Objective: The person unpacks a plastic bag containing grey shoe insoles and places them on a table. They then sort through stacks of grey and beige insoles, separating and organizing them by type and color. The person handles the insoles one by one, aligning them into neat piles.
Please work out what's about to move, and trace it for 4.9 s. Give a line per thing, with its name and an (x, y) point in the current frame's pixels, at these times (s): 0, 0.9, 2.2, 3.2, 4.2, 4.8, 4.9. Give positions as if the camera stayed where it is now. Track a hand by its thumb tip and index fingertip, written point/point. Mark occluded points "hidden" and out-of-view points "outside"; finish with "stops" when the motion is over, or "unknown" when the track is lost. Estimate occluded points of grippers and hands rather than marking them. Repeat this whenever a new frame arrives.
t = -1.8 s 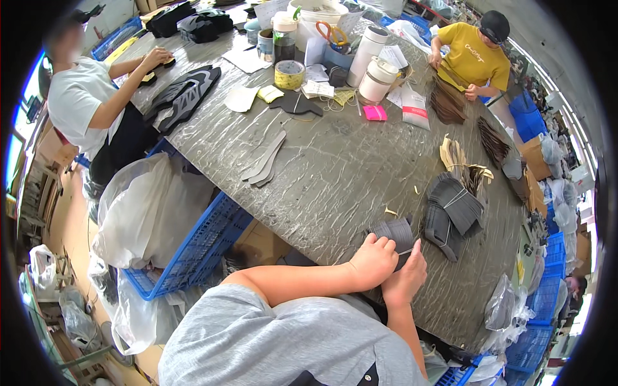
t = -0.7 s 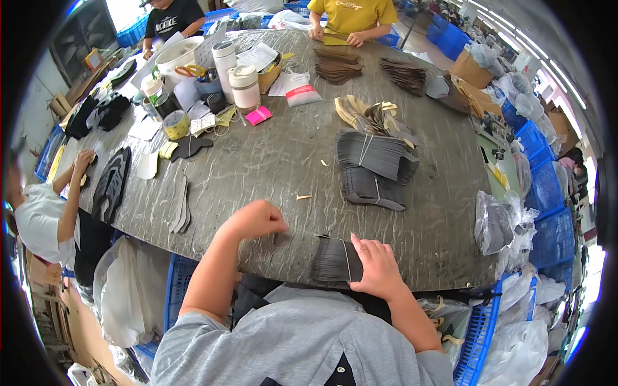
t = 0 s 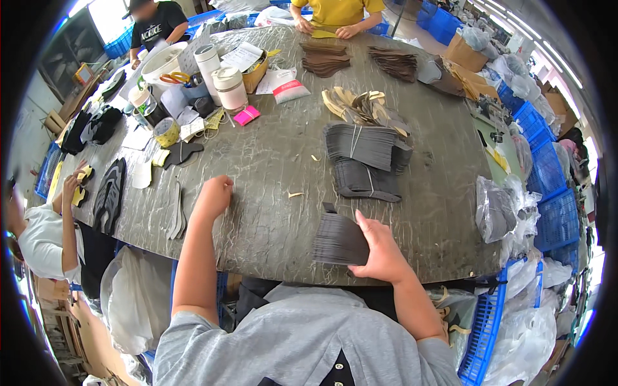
stack of grey perforated shoe pieces: (342, 240) (345, 239) (406, 220) (337, 229) (335, 197) (342, 196) (346, 191)
banded bundle of grey shoe pieces: (367, 181) (385, 193) (445, 197) stops
banded bundle of beige and grey pieces: (374, 114) (374, 114) (390, 160) (373, 124) stops
left hand: (232, 189)/(232, 188) (360, 184)/(361, 163) (385, 173)/(396, 146) (325, 191)/(327, 195) (334, 202)/(330, 170) (346, 212)/(340, 173) (344, 210)/(337, 173)
right hand: (353, 266)/(358, 213) (355, 265)/(363, 223) (402, 240)/(423, 210) (354, 250)/(352, 210) (341, 225)/(346, 177) (337, 218)/(347, 174) (350, 215)/(366, 172)

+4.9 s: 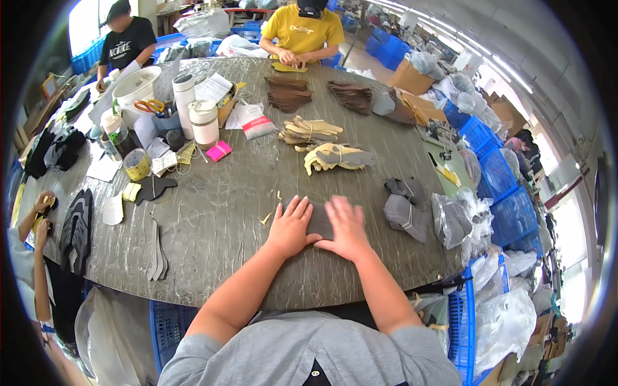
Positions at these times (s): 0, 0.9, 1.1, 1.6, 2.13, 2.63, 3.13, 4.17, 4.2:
banded bundle of grey shoe pieces: hidden (384, 260) (389, 235) (395, 214) stops
small bunch of grey and beige curved strips: (157, 252) (157, 252) (157, 252) (157, 252) (156, 237) (153, 243) (160, 239) (273, 274) (274, 274)
left hand: (319, 239)/(309, 205) (315, 238)/(307, 207) (315, 237)/(308, 207) (301, 216)/(292, 195) (179, 253)/(171, 249) (148, 260)/(146, 255) (164, 263)/(160, 257) (263, 279)/(268, 265) (264, 280)/(269, 265)
right hand: (325, 242)/(337, 203) (384, 284)/(387, 244) (384, 258)/(393, 222) (331, 245)/(336, 204) (321, 241)/(325, 209) (320, 238)/(326, 209) (319, 239)/(325, 210) (285, 281)/(279, 264) (286, 281)/(280, 265)

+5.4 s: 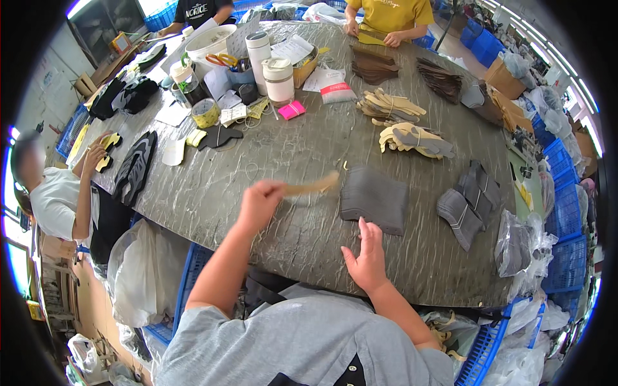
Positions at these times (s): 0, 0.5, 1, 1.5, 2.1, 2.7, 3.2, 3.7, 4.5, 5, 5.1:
large bundle of beige curved strips: (390, 106) (390, 106) (396, 105) (377, 90) (260, 209) (252, 195) (253, 214) (258, 211) (270, 198) (255, 175) (256, 164)
small bunch of grey and beige curved strips: (309, 186) (347, 83) hidden hidden (349, 97) stops
left hand: (285, 193)/(287, 186) (335, 91)/(332, 85) (369, 102)/(373, 85) (356, 98)/(361, 81) (242, 184)/(244, 178) (263, 211)/(259, 212) (211, 183)/(215, 173) (217, 166)/(216, 160) (225, 191)/(226, 194) (245, 207)/(236, 199) (252, 194)/(243, 186)
right hand: (343, 250)/(359, 220) (338, 254)/(345, 229) (334, 258)/(336, 247) (336, 254)/(338, 247) (278, 227)/(272, 183) (271, 216)/(277, 173) (282, 232)/(266, 185) (282, 237)/(276, 191) (279, 229)/(288, 186) (272, 198)/(271, 156) (273, 187)/(271, 146)

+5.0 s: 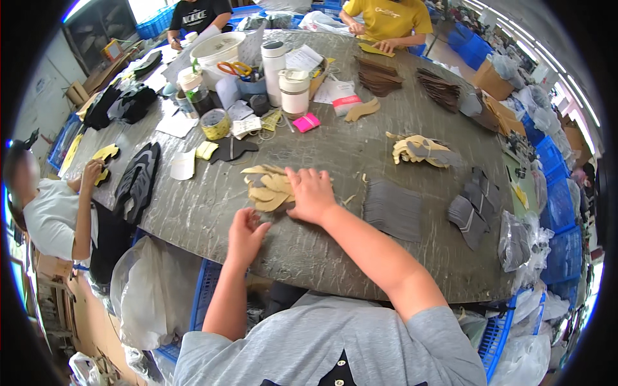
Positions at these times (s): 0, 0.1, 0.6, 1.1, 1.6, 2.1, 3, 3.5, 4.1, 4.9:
large bundle of beige curved strips: (274, 189) (274, 178) (277, 167) (271, 169) (275, 171) (260, 178) (269, 187) stops
handful of grey and beige curved strips: hidden hidden hidden hidden hidden hidden (281, 159) (279, 162) (270, 156) (315, 244)
left hand: (266, 223)/(255, 215) (272, 209)/(262, 201) (271, 188)/(260, 176) (258, 192)/(251, 185) (232, 180)/(233, 181) (196, 173)/(194, 172) (270, 154)/(277, 149) (263, 168)/(275, 161) (256, 156)/(265, 150) (300, 236)/(303, 232)
right hand: (292, 212)/(291, 170) (292, 201)/(289, 159) (297, 192)/(295, 151) (281, 195)/(286, 157) (278, 204)/(280, 157) (270, 211)/(276, 171) (289, 228)/(293, 203) (290, 227)/(292, 204) (290, 226)/(291, 203) (334, 253)/(331, 243)

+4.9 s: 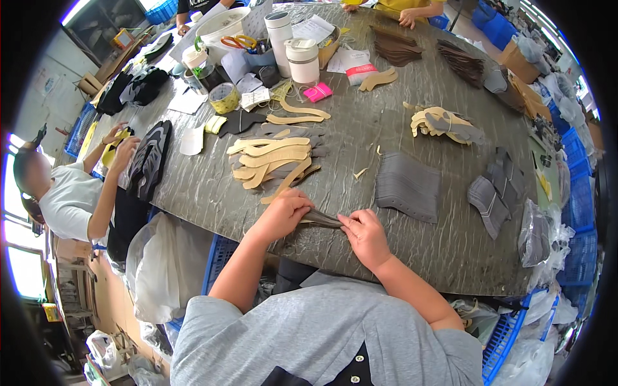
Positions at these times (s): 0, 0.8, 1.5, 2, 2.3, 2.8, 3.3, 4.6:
handful of grey and beige curved strips: (323, 219) (325, 231) (321, 240) (329, 235) (335, 236) (358, 201) (362, 220) (337, 249)
left hand: (308, 209)/(312, 206) (290, 205)/(284, 191) (300, 208)/(302, 201) (321, 235)/(322, 231) (327, 242)/(335, 224) (343, 210)/(324, 183) (353, 175)/(352, 166) (351, 201)/(364, 199)
right hand: (343, 229)/(340, 218) (345, 235)/(336, 227) (342, 242)/(332, 231) (336, 241)/(332, 231) (344, 240)/(340, 229) (367, 223)/(366, 211) (370, 232)/(373, 219) (501, 300)/(503, 300)

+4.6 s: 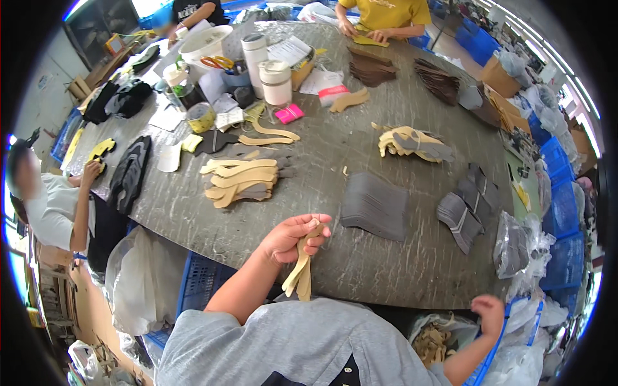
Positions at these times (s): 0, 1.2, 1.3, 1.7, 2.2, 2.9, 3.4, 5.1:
stack of grey perforated shoe pieces: (375, 205) (376, 210) (375, 211) (386, 219) stops
handful of grey and beige curved strips: (302, 265) (321, 272) (322, 272) (330, 273) (333, 276) (302, 267) (304, 279) (295, 279)
left hand: (316, 220)/(329, 218) (333, 242)/(346, 226) (335, 249)/(346, 229) (339, 275)/(357, 249) (344, 276)/(363, 252) (339, 253)/(337, 249) (337, 252)/(334, 253) (335, 250)/(329, 250)
right hand: (478, 313)/(479, 313) (336, 242)/(362, 198) (336, 244)/(358, 206) (353, 260)/(349, 259) (361, 262)/(358, 263) (432, 247)/(436, 249) (399, 269)/(398, 266) (390, 262)/(396, 263)

